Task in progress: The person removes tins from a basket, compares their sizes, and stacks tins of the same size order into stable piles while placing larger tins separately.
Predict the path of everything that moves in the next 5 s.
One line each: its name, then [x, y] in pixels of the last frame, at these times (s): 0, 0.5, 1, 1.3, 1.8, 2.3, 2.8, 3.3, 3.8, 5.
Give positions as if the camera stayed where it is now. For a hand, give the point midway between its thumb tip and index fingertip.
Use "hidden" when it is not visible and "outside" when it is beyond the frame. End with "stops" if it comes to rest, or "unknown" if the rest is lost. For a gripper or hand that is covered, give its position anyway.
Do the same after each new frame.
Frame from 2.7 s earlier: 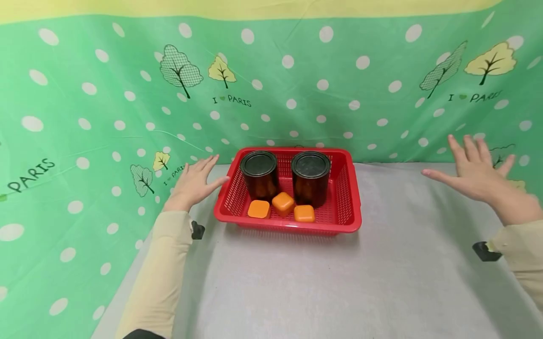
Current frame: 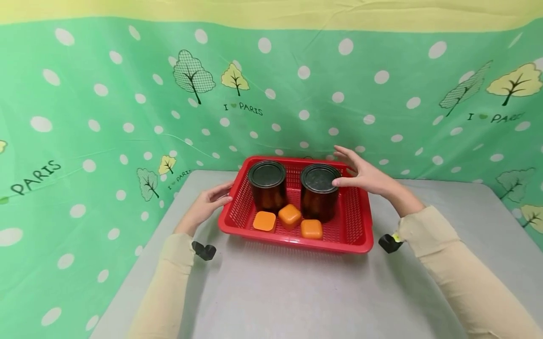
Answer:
larger black tin: [320, 192] [320, 192] [320, 192] [316, 193] [318, 191] [328, 184] [344, 170] [370, 163] [397, 164] [438, 180]
right hand: [333, 163] [328, 172] [323, 179] [322, 180] [325, 176] [337, 165] [361, 152] [391, 144] [424, 144] [465, 161]

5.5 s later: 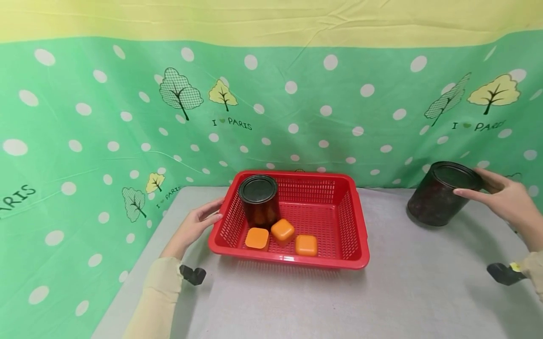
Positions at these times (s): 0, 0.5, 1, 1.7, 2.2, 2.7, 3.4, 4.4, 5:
larger black tin: [441, 193] [451, 197] [451, 200] stops
right hand: [474, 177] [485, 183] [483, 188] [491, 180] [478, 176] [455, 174] [421, 173] [360, 166] [324, 162]

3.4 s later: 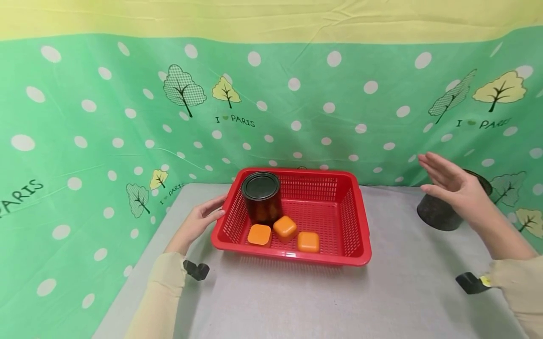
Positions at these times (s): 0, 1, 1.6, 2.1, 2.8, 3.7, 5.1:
right hand: [424, 171] [363, 164] [327, 160] [301, 163] [271, 173] [266, 183] [270, 173]

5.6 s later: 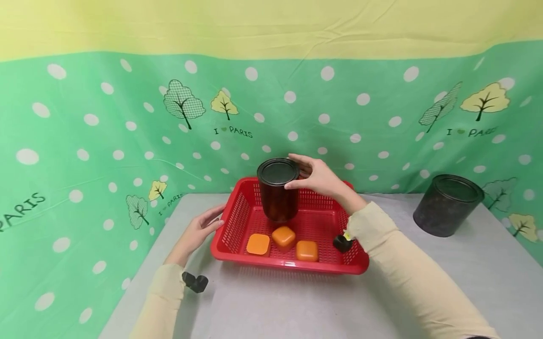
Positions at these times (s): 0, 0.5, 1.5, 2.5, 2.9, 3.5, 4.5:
smaller black tin: [279, 189] [311, 178] [382, 174] [397, 192] [395, 197] stops
right hand: [285, 170] [322, 157] [403, 154] [416, 177] [413, 181] [412, 185] [420, 179]

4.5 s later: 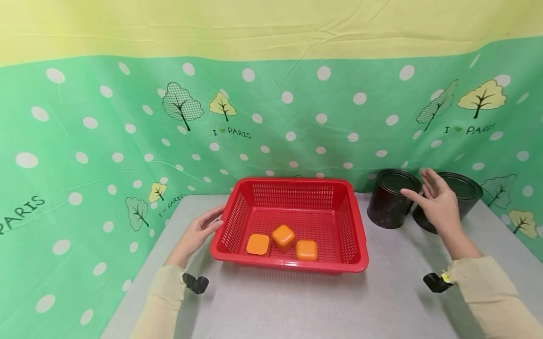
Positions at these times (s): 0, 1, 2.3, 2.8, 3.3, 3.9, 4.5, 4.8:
orange square tin: [258, 245] [258, 245] [258, 245] [258, 245] [258, 245] [258, 246] [253, 242] [251, 236]
right hand: [418, 177] [377, 168] [252, 209] [249, 238] [252, 245] [254, 247] [249, 243] [247, 235]

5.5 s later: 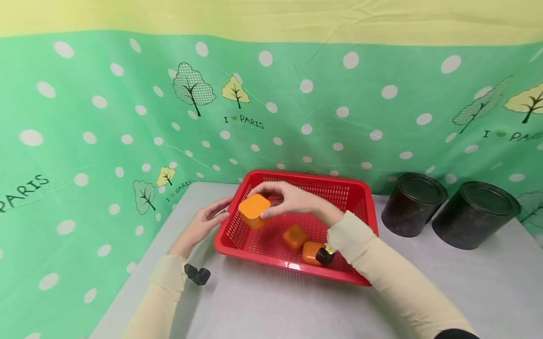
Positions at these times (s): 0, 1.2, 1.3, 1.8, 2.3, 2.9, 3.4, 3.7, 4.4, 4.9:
orange square tin: [255, 210] [359, 233] [368, 237] [405, 247] [427, 246] [438, 251] [440, 254] stops
right hand: [251, 209] [360, 231] [370, 235] [410, 246] [432, 248] [444, 251] [444, 254] [445, 253] [456, 244] [449, 240]

